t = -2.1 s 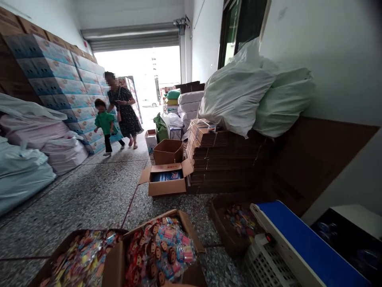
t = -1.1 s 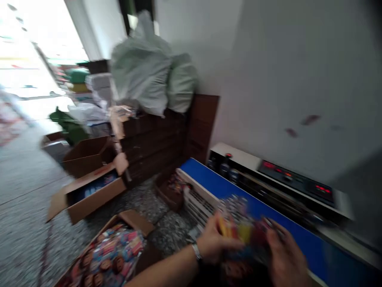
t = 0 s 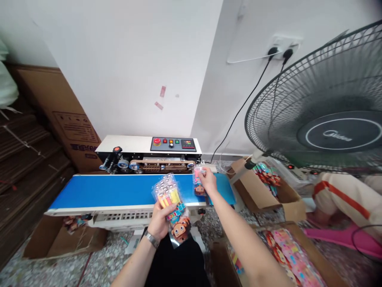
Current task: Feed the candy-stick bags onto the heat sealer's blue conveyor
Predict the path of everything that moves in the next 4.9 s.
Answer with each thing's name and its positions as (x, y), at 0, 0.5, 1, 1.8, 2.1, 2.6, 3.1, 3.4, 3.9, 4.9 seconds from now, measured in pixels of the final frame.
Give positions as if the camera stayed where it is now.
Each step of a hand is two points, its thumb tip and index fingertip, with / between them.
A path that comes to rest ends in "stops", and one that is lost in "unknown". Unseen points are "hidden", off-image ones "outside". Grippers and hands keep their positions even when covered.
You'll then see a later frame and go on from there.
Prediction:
pink candy-stick bag: (199, 181) (166, 176) (166, 176) hidden hidden hidden hidden hidden hidden hidden
yellow candy-stick bag: hidden hidden (184, 198) (192, 180) (168, 175) (168, 175) (168, 175) hidden hidden hidden
yellow candy-stick bag: hidden hidden hidden hidden (186, 196) (194, 179) (157, 181) (157, 181) (157, 181) hidden
red candy-stick bag: hidden hidden hidden hidden hidden hidden (182, 191) (191, 187) (192, 189) (204, 183)
left hand: (177, 204)/(174, 196) (183, 199)/(180, 191) (181, 199)/(176, 192) (177, 198)/(172, 191) (178, 199)/(172, 191) (178, 200)/(174, 193) (181, 201)/(176, 193) (181, 201)/(177, 194) (183, 204)/(179, 194) (177, 200)/(174, 194)
right hand: (200, 172)/(201, 168) (188, 193)/(186, 194) (192, 190)/(188, 188) (196, 173)/(196, 170) (189, 187)/(188, 186) (196, 173)/(196, 170) (186, 185)/(186, 187) (195, 180)/(194, 181) (192, 185)/(191, 181) (205, 173)/(206, 173)

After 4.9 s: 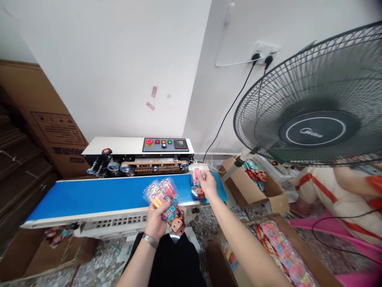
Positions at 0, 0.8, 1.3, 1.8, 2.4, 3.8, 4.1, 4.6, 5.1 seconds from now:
red candy-stick bag: (197, 183) (153, 180) (153, 180) (153, 180) hidden hidden hidden hidden hidden
pink candy-stick bag: hidden (171, 193) (176, 194) (193, 179) (146, 184) hidden hidden hidden hidden
pink candy-stick bag: hidden hidden hidden hidden (195, 182) (94, 189) (94, 189) hidden hidden
orange candy-stick bag: hidden hidden hidden hidden hidden (175, 198) (192, 184) (176, 179) (176, 179)
right hand: (198, 173)/(199, 173) (176, 193)/(176, 190) (184, 186)/(180, 181) (197, 170)/(194, 168) (196, 175)/(196, 176) (178, 186)/(176, 183) (194, 176)/(194, 177) (174, 192)/(175, 176) (175, 201)/(176, 187)

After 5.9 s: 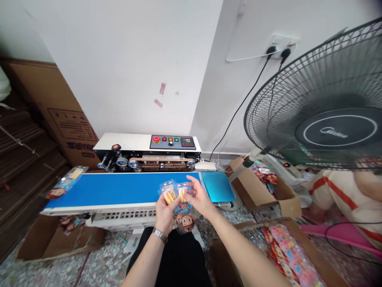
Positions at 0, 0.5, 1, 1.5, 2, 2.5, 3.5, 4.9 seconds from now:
bunch of candy-stick bags: (173, 204) (174, 202) (174, 205) (177, 207) (181, 205) (206, 182) (148, 187) hidden
orange candy-stick bag: (184, 204) (205, 181) (174, 177) (174, 177) (174, 177) hidden hidden hidden
yellow candy-stick bag: hidden hidden (180, 200) (199, 181) (162, 180) (162, 180) hidden hidden
left hand: (179, 198)/(175, 192) (177, 195)/(174, 191) (178, 196)/(176, 190) (178, 196)/(175, 194) (176, 195)/(176, 194) (175, 194)/(174, 190) (188, 203)/(185, 199) (189, 206)/(186, 200)
right hand: (184, 195)/(184, 183) (205, 174)/(207, 171) (181, 192)/(180, 190) (201, 172)/(200, 171) (181, 205)/(180, 191) (202, 178)/(206, 173) unknown

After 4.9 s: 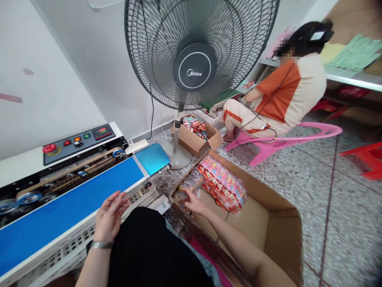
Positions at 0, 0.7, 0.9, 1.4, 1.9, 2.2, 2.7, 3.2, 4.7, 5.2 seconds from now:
bunch of candy-stick bags: (186, 199) (187, 199) (178, 192) (99, 195) (79, 202) (79, 201) (78, 202) (75, 204) stops
orange candy-stick bag: hidden hidden hidden hidden (116, 179) (131, 164) (117, 169) (54, 206) hidden hidden
red and yellow candy-stick bag: hidden hidden hidden hidden hidden hidden hidden (112, 177) outside outside
left hand: (122, 197)/(119, 192) (130, 198)/(128, 190) (152, 200)/(147, 183) (119, 188)/(117, 181) (106, 192)/(106, 185) (101, 193)/(102, 186) stops
right hand: (184, 202)/(180, 190) (188, 190)/(188, 183) (179, 181)/(178, 173) (127, 176)/(126, 169) (113, 176)/(117, 175) (129, 156)/(132, 154) (117, 159)/(118, 154) (110, 169)/(113, 169) unknown

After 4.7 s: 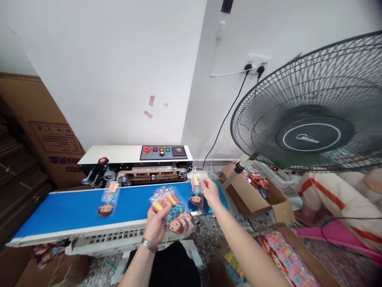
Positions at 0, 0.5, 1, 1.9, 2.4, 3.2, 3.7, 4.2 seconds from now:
bunch of candy-stick bags: (171, 211) (172, 211) (170, 212) (170, 213) (173, 215) (175, 215) (175, 215) (177, 221)
yellow and pink candy-stick bag: hidden hidden hidden (195, 191) (178, 190) (108, 199) (108, 199) hidden
left hand: (171, 205)/(168, 199) (170, 205)/(168, 198) (171, 205)/(168, 199) (172, 205)/(167, 200) (174, 206)/(170, 199) (176, 207)/(172, 198) (175, 207)/(173, 199) (178, 212)/(178, 198)

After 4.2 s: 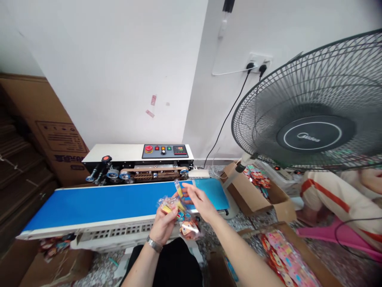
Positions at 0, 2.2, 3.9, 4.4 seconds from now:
bunch of candy-stick bags: (178, 217) (176, 216) hidden (188, 213)
yellow candy-stick bag: (181, 196) (108, 196) hidden hidden
right hand: (186, 191)/(181, 186) (196, 182)/(195, 185) (199, 206)/(201, 190) (204, 189)/(204, 185)

